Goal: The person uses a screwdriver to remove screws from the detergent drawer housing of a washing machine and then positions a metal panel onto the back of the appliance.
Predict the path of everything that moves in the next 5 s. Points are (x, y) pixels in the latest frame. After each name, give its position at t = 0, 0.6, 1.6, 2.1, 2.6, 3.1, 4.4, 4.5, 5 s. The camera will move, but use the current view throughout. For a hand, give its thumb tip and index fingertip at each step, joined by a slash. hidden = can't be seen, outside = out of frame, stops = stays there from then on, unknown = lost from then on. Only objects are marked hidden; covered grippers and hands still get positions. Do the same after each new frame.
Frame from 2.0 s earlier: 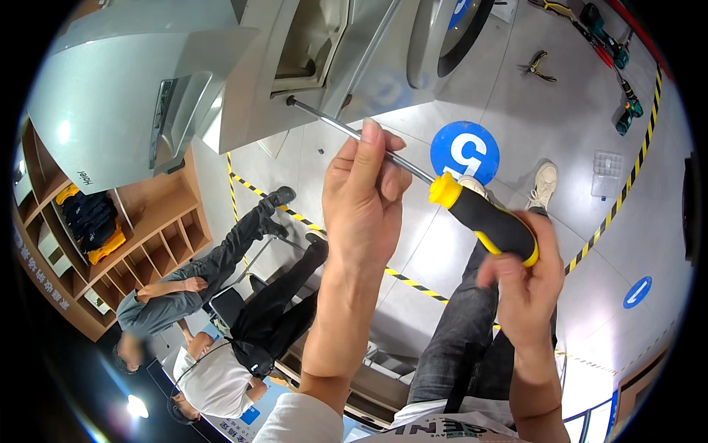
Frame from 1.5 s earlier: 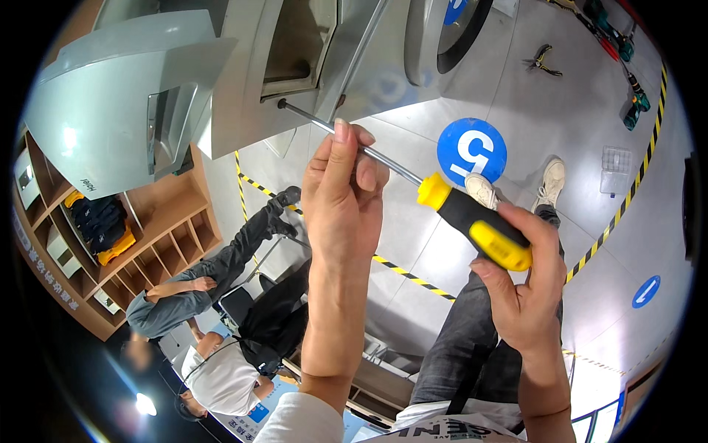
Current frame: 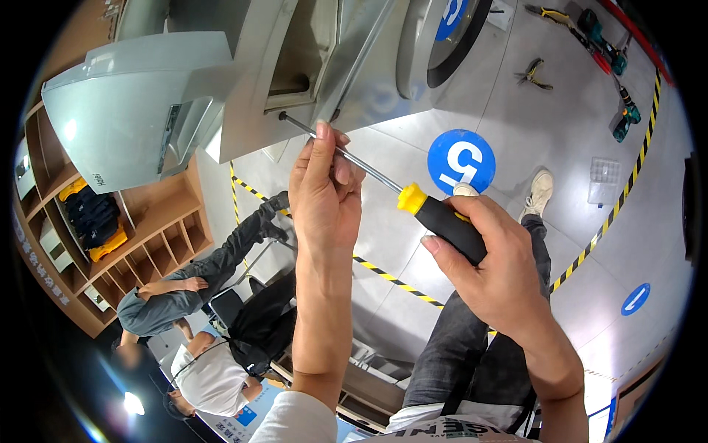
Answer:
yellow and black screwdriver: (405, 194) (465, 210) (550, 245) (590, 248) (614, 246) (619, 249) (611, 129) (610, 117) (538, 130)
small metal screw: (283, 115) hidden (469, 123) (525, 130) (550, 133) hidden hidden hidden hidden
left hand: (315, 129)/(339, 139) (322, 135)/(328, 146) (449, 134)/(460, 106) (522, 124)/(524, 85) (551, 120)/(564, 88) (561, 129)/(582, 104) (590, 107)/(620, 143) (584, 103)/(615, 141) (494, 144)/(541, 171)
right hand: (428, 247)/(451, 206) (504, 234)/(490, 238) (565, 286)/(563, 269) (603, 287)/(606, 268) (628, 280)/(631, 260) (635, 280)/(637, 261) (604, 174)/(614, 151) (601, 168)/(611, 143) (542, 192)/(546, 156)

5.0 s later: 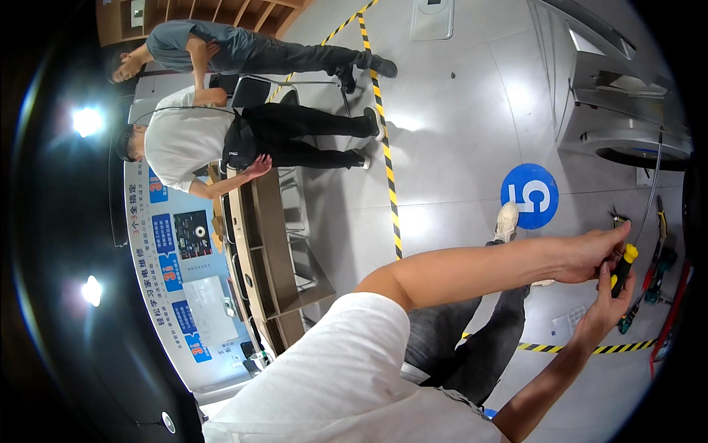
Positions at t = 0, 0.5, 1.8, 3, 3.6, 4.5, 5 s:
yellow and black screwdriver: (634, 244) (645, 244) (641, 232) (643, 179) (643, 162) (644, 138) (645, 127)
small metal screw: hidden hidden (667, 138) (647, 72) (646, 59) hidden hidden
left hand: (626, 223)/(624, 258) (609, 253)/(618, 244) (662, 129)/(668, 135) (636, 64)/(648, 70) (630, 47)/(642, 56) (627, 28)/(642, 43) (626, 33)/(638, 48)
right hand: (610, 267)/(622, 258) (620, 254)/(625, 252) (617, 256)/(618, 247) (628, 210)/(626, 205) (625, 198)/(639, 197) (639, 170)/(644, 173) (643, 158)/(650, 163)

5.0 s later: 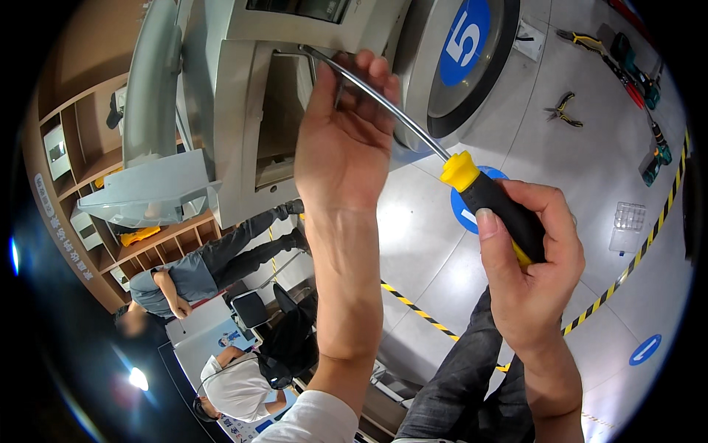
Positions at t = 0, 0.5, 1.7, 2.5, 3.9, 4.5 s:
yellow and black screwdriver: (450, 161) (466, 127) (442, 92) (573, 175) (581, 164) (584, 185)
small metal screw: (303, 48) (298, 49) (291, 39) (429, 66) (446, 60) (455, 65)
left hand: (315, 73)/(343, 56) (345, 78)/(370, 58) (346, 47)/(375, 44) (488, 96)/(505, 102) (527, 88)/(527, 106) (523, 101)/(530, 104)
right hand: (481, 219)/(504, 193) (529, 217)/(562, 159) (547, 178)/(558, 143) (622, 254)/(619, 224) (591, 221)/(606, 169) (572, 172)/(577, 185)

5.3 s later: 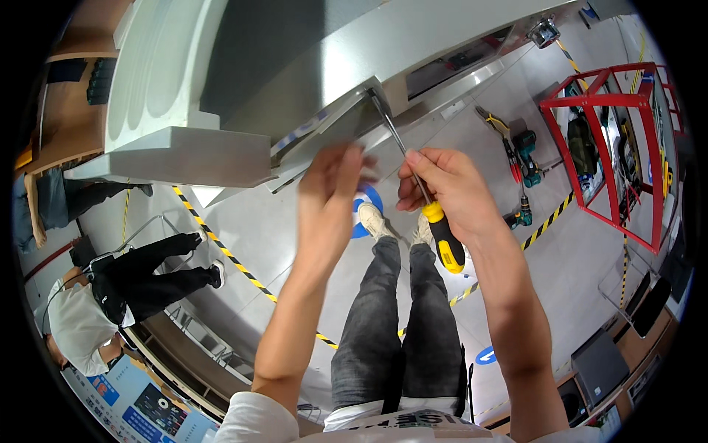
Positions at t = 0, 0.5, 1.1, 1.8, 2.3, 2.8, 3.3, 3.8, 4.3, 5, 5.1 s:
yellow and black screwdriver: (427, 199) (436, 195) (426, 193) (474, 303) (493, 303) (501, 308) (475, 274) (460, 216) (479, 261) (242, 288) (204, 254)
white detergent drawer with silver front: (160, 83) (160, 83) (177, 48) (316, 298) (386, 232) (379, 229) (361, 200) (344, 149) (311, 144) hidden hidden
left hand: (358, 151)/(366, 163) (52, 158)/(53, 148) (150, 52)/(148, 46) (273, 344)/(260, 339) (339, 268)/(329, 267) (333, 264)/(314, 248) (291, 222)/(302, 215) (364, 242)/(359, 234) (342, 165)/(341, 155) (276, 319)/(286, 313) (215, 290)/(232, 294)
right hand: (405, 155)/(406, 175) (409, 149)/(413, 163) (398, 137)/(391, 158) (456, 266)/(442, 275) (485, 281)/(468, 272) (491, 305)/(478, 264) (450, 271)/(460, 212) (435, 179)/(455, 167) (465, 226)/(466, 243) (217, 306)/(218, 280) (178, 287)/(179, 262)

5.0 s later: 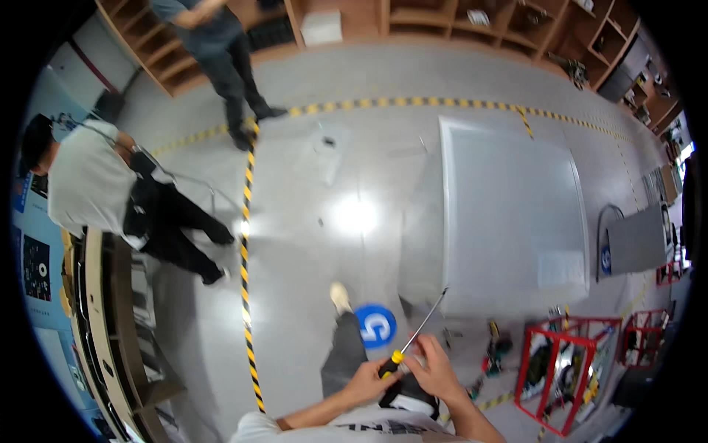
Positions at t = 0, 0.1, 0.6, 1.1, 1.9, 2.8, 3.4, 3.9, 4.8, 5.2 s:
yellow and black screwdriver: (403, 351) (373, 317) (337, 187) (323, 108) (376, 65) (408, 57) (409, 41) (403, 40) (383, 21) (375, 13)
left hand: (400, 374)/(396, 373) (374, 342)/(368, 348) (328, 192)/(316, 213) (320, 108)/(309, 125) (372, 60)/(355, 63) (404, 50)/(393, 50) (403, 34)/(401, 32) (398, 32)/(396, 31) (380, 17)/(387, 20) (374, 12)/(381, 15)
right hand: (405, 355)/(409, 343) (386, 333)/(390, 320) (349, 198)/(354, 195) (374, 109)/(379, 111) (393, 65)/(398, 68) (422, 60)/(427, 63) (401, 37)/(411, 42) (391, 37)/(403, 42) (366, 37)/(369, 40) (349, 20)/(352, 24)

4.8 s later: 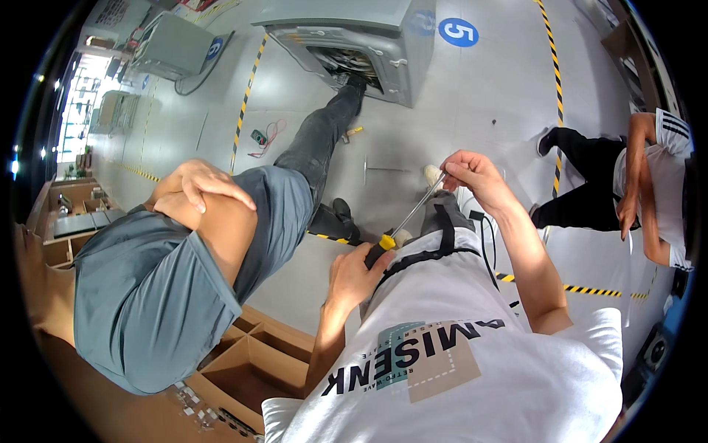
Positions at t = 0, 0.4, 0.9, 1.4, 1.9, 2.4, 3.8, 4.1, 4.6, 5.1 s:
yellow and black screwdriver: (393, 235) (395, 274) (396, 280) (392, 281) (393, 285) (406, 267) outside outside outside outside
left hand: (392, 253)/(373, 260) (390, 289)/(375, 286) (386, 292)/(381, 283) (386, 290)/(378, 282) (387, 294)/(384, 290) (404, 281)/(399, 276) outside outside outside outside
right hand: (451, 166)/(444, 169) (469, 228)/(463, 225) (470, 246)/(462, 227) (471, 244)/(459, 236) (467, 240)/(454, 235) (486, 209)/(468, 203) (506, 18)/(504, 19) outside outside outside

